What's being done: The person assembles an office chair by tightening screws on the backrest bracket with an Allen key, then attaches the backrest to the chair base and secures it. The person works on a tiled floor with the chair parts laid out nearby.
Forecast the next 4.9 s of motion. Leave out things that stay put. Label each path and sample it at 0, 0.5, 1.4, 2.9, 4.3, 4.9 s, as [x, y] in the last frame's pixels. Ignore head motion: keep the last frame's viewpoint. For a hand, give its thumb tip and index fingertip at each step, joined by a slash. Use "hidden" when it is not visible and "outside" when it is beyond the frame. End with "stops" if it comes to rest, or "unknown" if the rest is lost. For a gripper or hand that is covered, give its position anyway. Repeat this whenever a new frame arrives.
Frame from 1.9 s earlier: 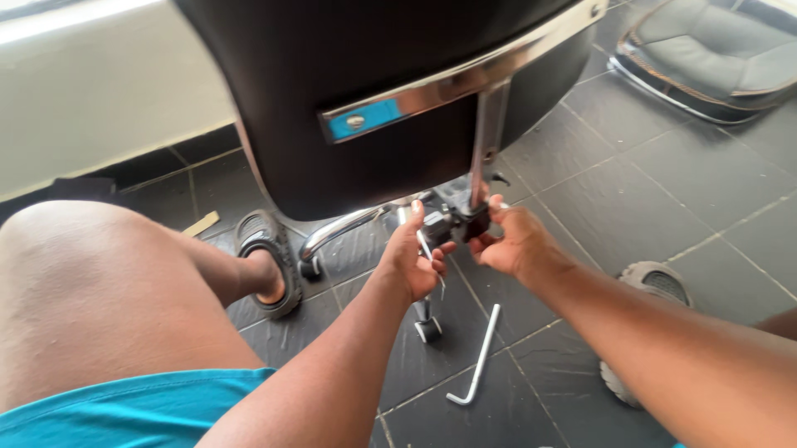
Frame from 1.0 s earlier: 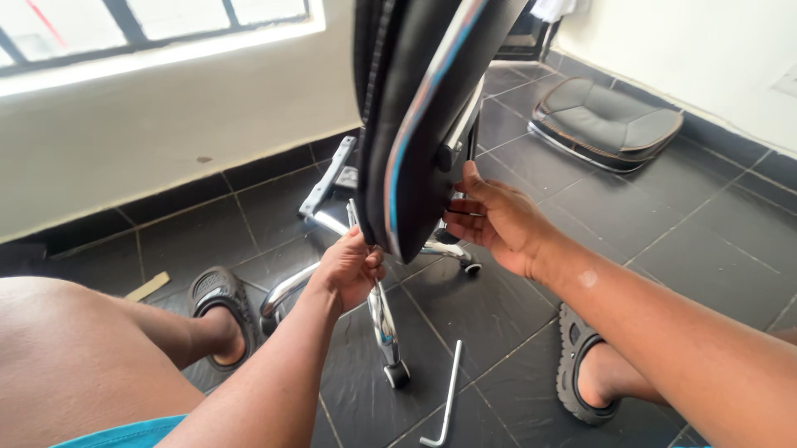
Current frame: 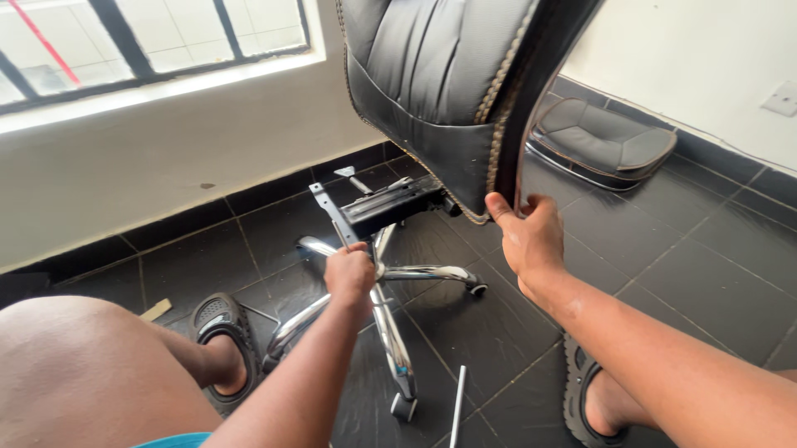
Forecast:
black office chair with chrome base: [423, 168] [393, 149] [429, 159] [441, 140] [440, 144] [446, 148]
silver Allen key: [376, 301] [384, 262] [341, 236] [368, 261] [372, 252] [408, 251]
left hand: [359, 262]/[365, 246] [357, 264]/[363, 241] [355, 250]/[350, 217] [376, 252]/[382, 241] [381, 240]/[385, 236] [386, 264]/[396, 242]
right hand: [491, 195]/[524, 201] [386, 266]/[401, 249] [492, 262]/[487, 260] [498, 251]/[516, 239] [504, 245]/[514, 239] [481, 274]/[490, 234]

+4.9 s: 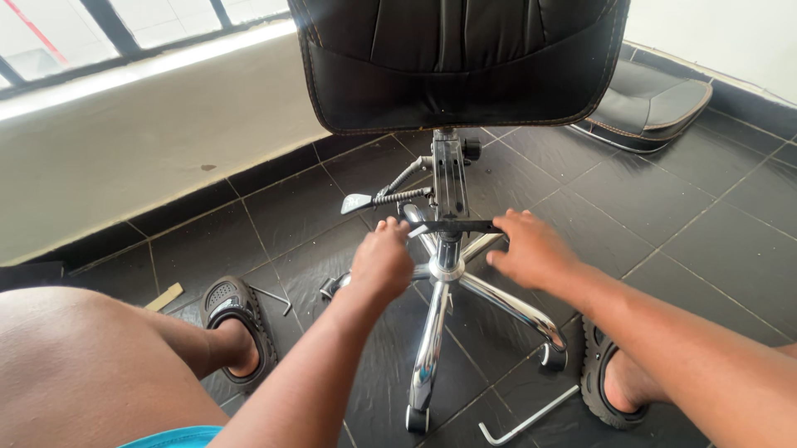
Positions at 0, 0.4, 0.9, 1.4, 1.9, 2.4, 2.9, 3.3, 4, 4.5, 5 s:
black office chair with chrome base: [448, 118] [457, 102] [457, 59] hidden hidden [440, 68] [442, 104] [444, 109] [450, 113] [442, 102] [446, 101]
silver Allen key: [413, 231] [407, 233] [398, 236] [447, 143] [491, 5] [522, 120] [484, 181] [484, 196] [472, 190] [469, 179] [461, 186]
left hand: [391, 246]/[401, 223] [398, 251]/[409, 222] [404, 220]/[410, 203] [442, 124]/[447, 97] outside/[495, 2] [379, 189]/[355, 204] [390, 216]/[397, 226] [380, 208]/[389, 218] [410, 218]/[422, 227] [422, 209]/[407, 194] [444, 225]/[438, 206]
right hand: [492, 253]/[500, 211] [487, 262]/[502, 216] [512, 219]/[519, 213] [487, 151]/[475, 147] [556, 45]/[533, 85] [529, 145]/[528, 173] [500, 194]/[501, 199] [493, 206]/[497, 215] [481, 192]/[478, 188] [478, 180]/[488, 177] [473, 179]/[469, 176]

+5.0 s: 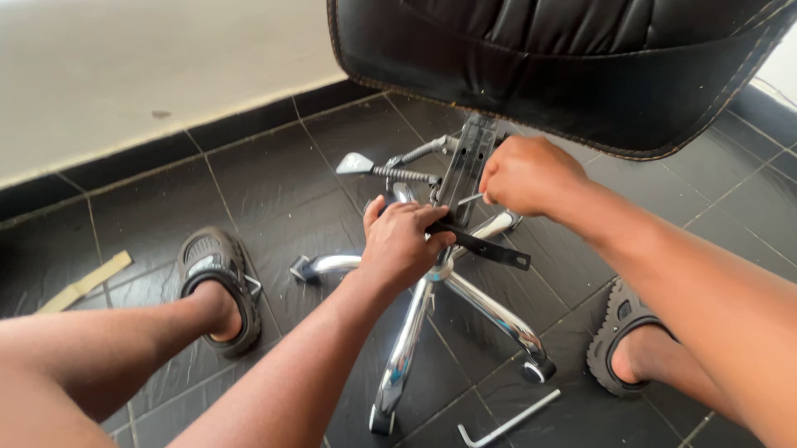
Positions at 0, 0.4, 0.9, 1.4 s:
silver Allen key: [473, 198] [477, 198] [481, 198] [491, 188]
left hand: [448, 241]/[442, 217] [449, 242]/[443, 210] [437, 237]/[421, 216] [437, 233]/[422, 215]

